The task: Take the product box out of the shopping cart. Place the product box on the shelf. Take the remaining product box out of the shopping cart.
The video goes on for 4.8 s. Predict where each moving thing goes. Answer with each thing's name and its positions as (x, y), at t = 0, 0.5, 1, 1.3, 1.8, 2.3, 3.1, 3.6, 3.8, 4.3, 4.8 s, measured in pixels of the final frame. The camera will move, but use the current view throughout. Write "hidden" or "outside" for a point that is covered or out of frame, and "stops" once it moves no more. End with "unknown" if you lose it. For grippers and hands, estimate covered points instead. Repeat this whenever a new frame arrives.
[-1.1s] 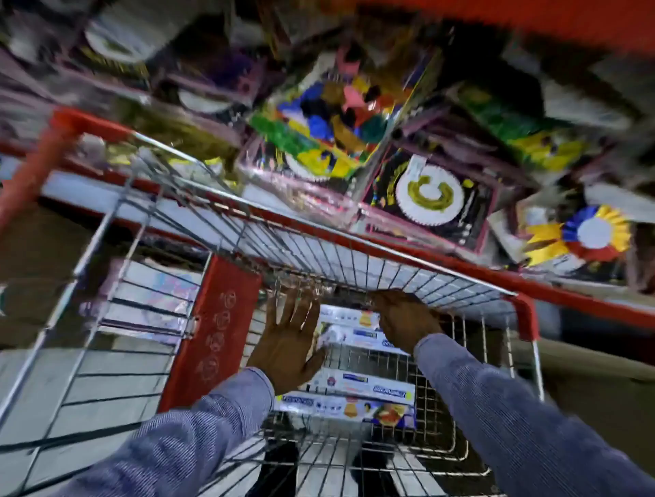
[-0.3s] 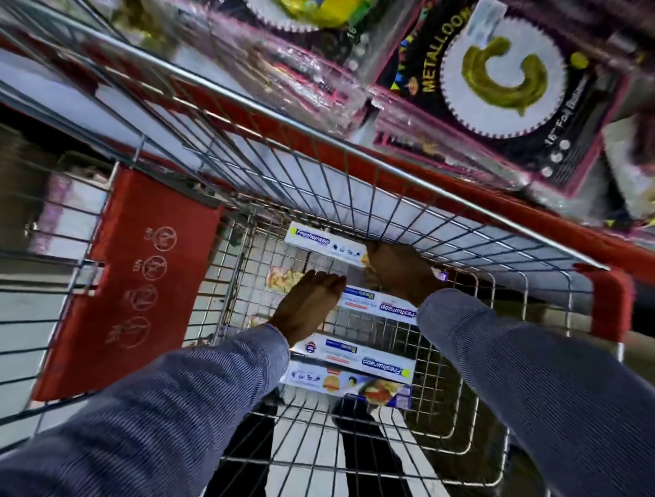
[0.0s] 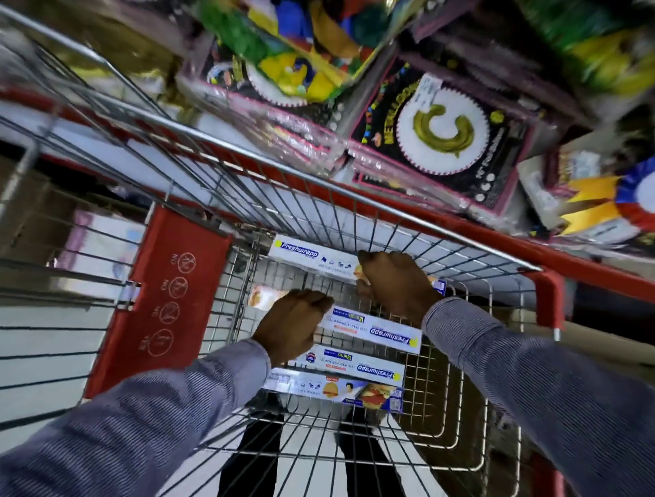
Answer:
white and blue Freshwrapp box: (336, 321) (393, 108) hidden hidden hidden hidden hidden hidden hidden hidden hidden
white and blue Freshwrapp box: (331, 361) (331, 361) (331, 361) (331, 361) (331, 361) (331, 361) (331, 361) (331, 361) (331, 361) (329, 352) (339, 309)

